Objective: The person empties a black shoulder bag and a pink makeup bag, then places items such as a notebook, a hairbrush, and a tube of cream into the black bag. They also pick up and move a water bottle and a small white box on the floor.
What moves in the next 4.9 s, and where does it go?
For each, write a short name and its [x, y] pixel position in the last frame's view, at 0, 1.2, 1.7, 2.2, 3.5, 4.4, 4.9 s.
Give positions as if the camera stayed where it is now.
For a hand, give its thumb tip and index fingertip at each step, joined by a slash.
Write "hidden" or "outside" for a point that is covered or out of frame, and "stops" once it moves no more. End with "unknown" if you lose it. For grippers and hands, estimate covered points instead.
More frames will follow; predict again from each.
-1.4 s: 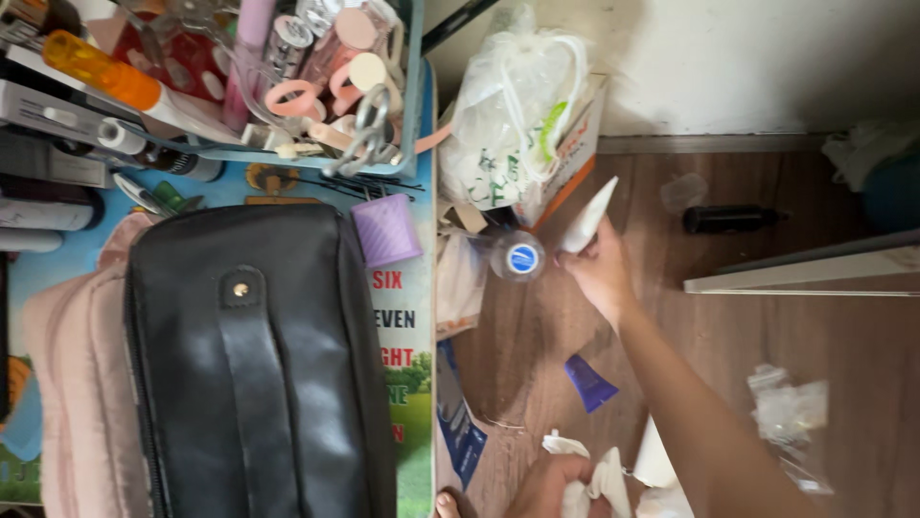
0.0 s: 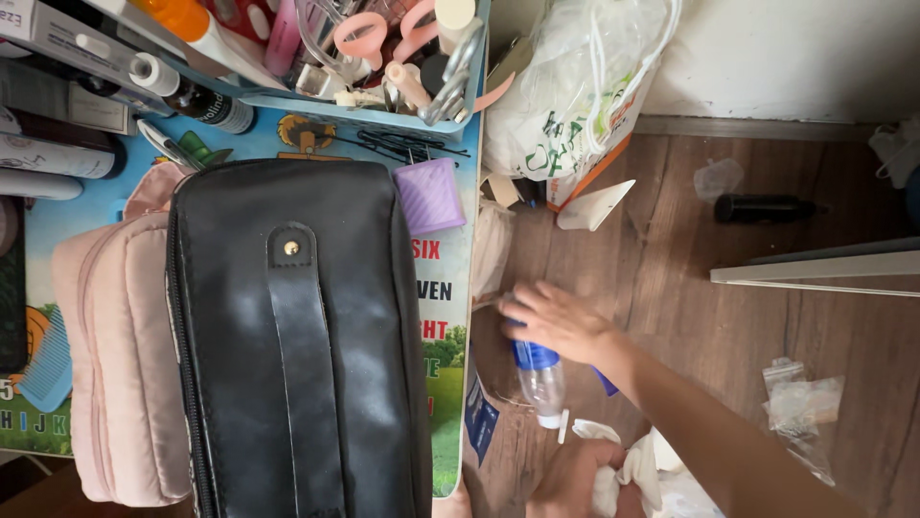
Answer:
clear water bottle with blue label: [539, 371] [548, 239] stops
purple cosmetic tube: [605, 381] [605, 381] [596, 365] [585, 264] [605, 259] [574, 300] [508, 270]
crumpled white wipe: [615, 463] [608, 460] [624, 484] [615, 497] [536, 358] [596, 395] [426, 432]
left hand: [626, 483]/[614, 456] [612, 474]/[607, 453] [630, 502]/[623, 480] [618, 512]/[611, 487] [544, 383]/[532, 357] [594, 426]/[603, 413] [408, 488]/[401, 484]
right hand: [540, 329]/[511, 325] [537, 276]/[552, 264] [593, 376]/[595, 351] [580, 273]/[582, 247] [630, 297]/[633, 248] [588, 300]/[584, 293] [520, 289]/[520, 274]

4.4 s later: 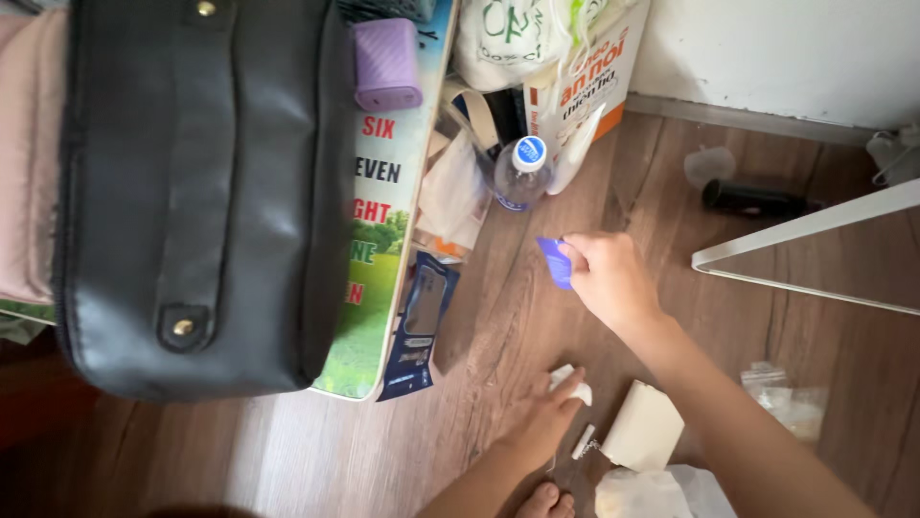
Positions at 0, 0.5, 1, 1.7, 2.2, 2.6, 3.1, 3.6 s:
purple cosmetic tube: [556, 262] [489, 214] [518, 185] stops
purple cosmetic tube: hidden [174, 366] [204, 393] [518, 270] [504, 204] [513, 202] stops
crumpled white wipe: [571, 384] [378, 399] [199, 413] [472, 358] [471, 376] [490, 282] [670, 437] [548, 322]
left hand: [564, 417]/[576, 405] [346, 455]/[341, 453] [230, 384]/[223, 393] [476, 308]/[490, 324] [471, 333]/[480, 347] [486, 317]/[487, 292] [640, 458]/[670, 443] [540, 347]/[548, 330]
right hand: [571, 255]/[568, 248] [497, 220]/[498, 204] [494, 249]/[494, 229] [509, 279]/[515, 261] [500, 226]/[512, 219] [553, 241]/[565, 244] [619, 264]/[628, 271] [654, 362]/[678, 344]

